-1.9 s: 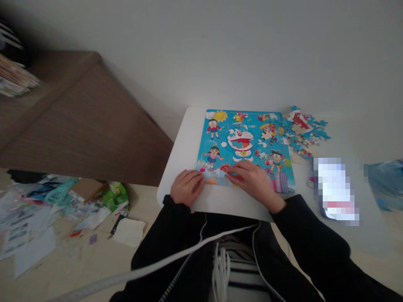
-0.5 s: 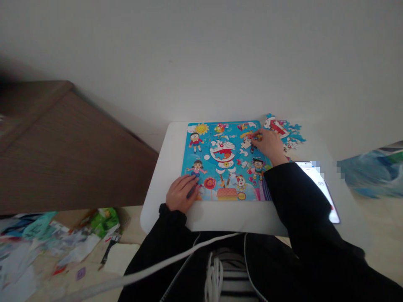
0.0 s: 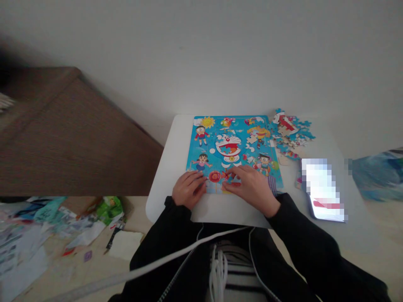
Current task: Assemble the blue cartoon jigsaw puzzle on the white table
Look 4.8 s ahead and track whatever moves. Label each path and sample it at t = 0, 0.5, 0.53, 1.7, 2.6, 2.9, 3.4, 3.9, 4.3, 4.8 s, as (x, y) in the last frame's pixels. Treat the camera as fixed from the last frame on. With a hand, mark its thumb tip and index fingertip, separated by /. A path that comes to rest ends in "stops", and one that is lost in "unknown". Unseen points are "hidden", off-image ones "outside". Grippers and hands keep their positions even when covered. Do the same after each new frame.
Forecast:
red and blue puzzle piece: (228, 176) (217, 178) (217, 178) (219, 175) (218, 178) (224, 175) (222, 175) (222, 176) (226, 171) (220, 175)
left hand: (205, 184)/(207, 179) (208, 186)/(211, 179) (209, 186)/(212, 179) (212, 182)/(215, 177) (211, 182)/(212, 179) stops
right hand: (225, 181)/(228, 176) (213, 182)/(216, 177) (214, 181)/(216, 176) (218, 182)/(216, 171) (222, 181)/(216, 179) (225, 179)/(223, 173) (224, 176)/(222, 175) (224, 176)/(225, 179) (227, 170)/(228, 174) (221, 174)/(223, 178)

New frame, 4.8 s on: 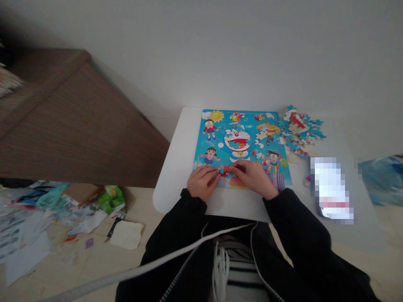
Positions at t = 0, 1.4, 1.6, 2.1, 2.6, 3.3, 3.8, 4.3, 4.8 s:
left hand: (219, 175)/(221, 172) (219, 189)/(219, 192) (218, 188)/(218, 191) (221, 176)/(224, 170) (223, 176)/(227, 171) stops
right hand: (230, 168)/(231, 172) (224, 178)/(224, 171) (225, 178)/(221, 172) (227, 166)/(223, 161) (231, 174)/(229, 169) (234, 172)/(232, 171) (235, 172)/(233, 172) (235, 170)/(234, 170) (231, 166)/(233, 166)

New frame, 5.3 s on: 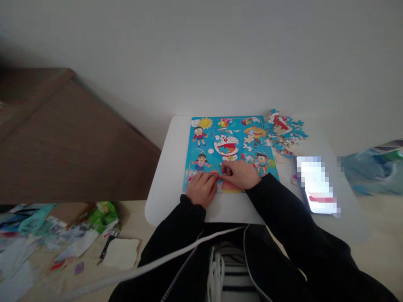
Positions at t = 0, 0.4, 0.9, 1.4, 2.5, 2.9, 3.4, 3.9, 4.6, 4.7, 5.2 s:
pale blue and orange puzzle piece: hidden (260, 135) (254, 131) (268, 142) (203, 183) (201, 184) (203, 186) stops
left hand: (216, 181)/(218, 176) (216, 181)/(219, 175) (215, 181)/(219, 175) (216, 181)/(219, 176) (198, 190)/(199, 184) (198, 188)/(201, 182) (198, 189)/(204, 182) (198, 188)/(203, 183) (196, 195)/(199, 187) stops
right hand: (221, 176)/(224, 174) (262, 140)/(260, 138) (252, 134)/(249, 125) (265, 139)/(264, 138) (203, 186)/(206, 183) (203, 187)/(203, 187) (206, 185)/(204, 184) (205, 189)/(203, 189) (207, 189)/(206, 189) (207, 186)/(206, 187) (207, 185)/(207, 187)

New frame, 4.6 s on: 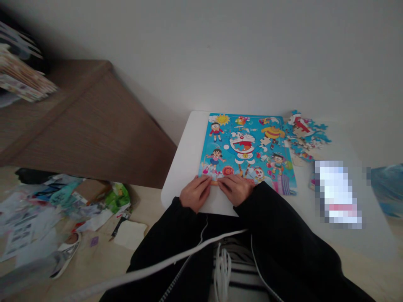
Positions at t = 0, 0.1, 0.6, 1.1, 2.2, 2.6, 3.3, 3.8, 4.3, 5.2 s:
smartphone with lit screen: (338, 193) (338, 193) (338, 193) (338, 193) (338, 193) (338, 193) (338, 193) (335, 182) (347, 181) (350, 183)
pink and blue puzzle piece: (314, 183) (314, 183) (314, 183) (314, 183) (314, 183) (314, 183) (314, 183) (314, 183) (314, 183) (307, 176)
left hand: (208, 186)/(212, 179) (208, 186)/(211, 180) (210, 186)/(212, 181) (210, 184)/(213, 182) (215, 180)/(218, 173) (215, 180)/(218, 173) (215, 180)/(217, 173) (216, 180)/(218, 173) (216, 180)/(218, 173) (203, 183)/(207, 177)
right hand: (220, 182)/(218, 182) (220, 179)/(219, 180) (220, 178)/(220, 180) (215, 184)/(214, 184) (304, 132)/(307, 126) (302, 140)/(305, 137) (306, 165)/(316, 142) (318, 196)/(358, 176) (330, 193)/(368, 180) (304, 183)/(314, 176)

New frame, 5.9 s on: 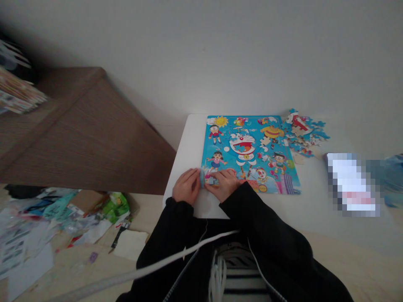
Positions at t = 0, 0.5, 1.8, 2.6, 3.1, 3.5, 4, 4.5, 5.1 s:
multicolored puzzle piece: (306, 152) (306, 152) (306, 152) (306, 152) (310, 153) (313, 155) (247, 164) (232, 161) (234, 156)
left hand: (200, 178)/(203, 170) (206, 180)/(210, 171) (207, 177)/(209, 172) (207, 175)/(207, 171) (207, 175)/(208, 171) (207, 175)/(207, 170) (211, 179)/(212, 170) (200, 180)/(201, 173) (223, 180)/(223, 175)
right hand: (207, 182)/(209, 177) (213, 181)/(210, 181) (213, 182)/(210, 185) (303, 160)/(304, 152) (301, 156)/(303, 149) (306, 156)/(308, 150) (241, 167)/(239, 161) (228, 162)/(228, 158) (234, 165)/(229, 148)

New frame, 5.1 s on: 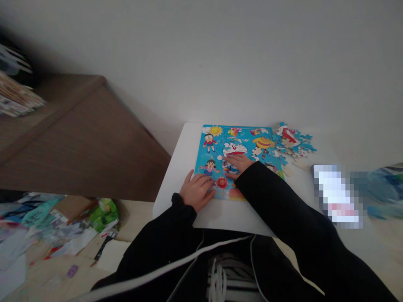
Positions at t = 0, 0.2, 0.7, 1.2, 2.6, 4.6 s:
blue and white puzzle piece: hidden hidden (279, 143) (281, 137) (256, 136) hidden
left hand: (215, 189)/(215, 184) (219, 195)/(219, 187) (234, 170)/(235, 163) (264, 146)/(262, 137) (253, 146)/(250, 136) (252, 141)/(252, 134)
right hand: (227, 173)/(222, 157) (227, 173)/(222, 158) (281, 141)/(280, 137) (284, 136)/(284, 132) (257, 136)/(257, 133) (299, 132)/(300, 131)

